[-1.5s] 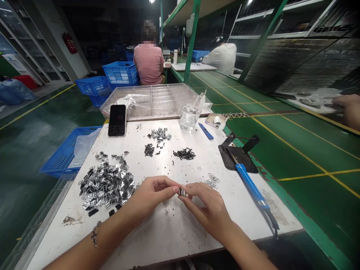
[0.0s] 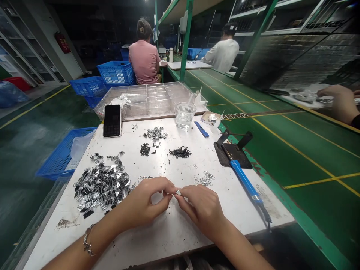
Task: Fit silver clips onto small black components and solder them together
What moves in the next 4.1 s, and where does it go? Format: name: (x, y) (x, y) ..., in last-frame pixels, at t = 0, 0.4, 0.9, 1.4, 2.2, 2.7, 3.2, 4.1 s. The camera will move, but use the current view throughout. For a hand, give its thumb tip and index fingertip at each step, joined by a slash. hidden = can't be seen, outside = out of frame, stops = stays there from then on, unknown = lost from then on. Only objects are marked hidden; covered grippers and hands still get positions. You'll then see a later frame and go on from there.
small black component with silver clip: (177, 192) (178, 189) (178, 192) (178, 195) (168, 182) (165, 178) (161, 174) (167, 179)
blue soldering iron: (238, 171) (238, 171) (238, 171) (238, 171) (238, 171) (251, 177) (287, 193) (238, 194)
left hand: (170, 196)/(175, 200) (173, 190)/(177, 189) (175, 191)/(177, 193) (177, 197)/(177, 192) (165, 181)/(168, 180) (162, 176)/(163, 178) (160, 172)/(158, 177) (165, 177)/(168, 181)
right hand: (179, 195)/(178, 196) (181, 195)/(178, 192) (179, 194)/(179, 205) (185, 195)/(182, 211) (259, 184)/(237, 180) unknown

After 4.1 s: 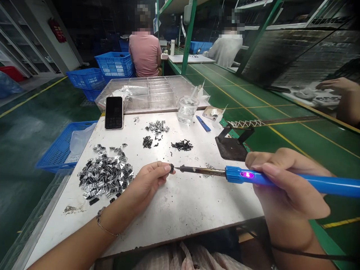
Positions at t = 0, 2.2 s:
blue soldering iron: (247, 175) (249, 163)
right hand: (262, 163)/(270, 178) (246, 167)/(241, 160)

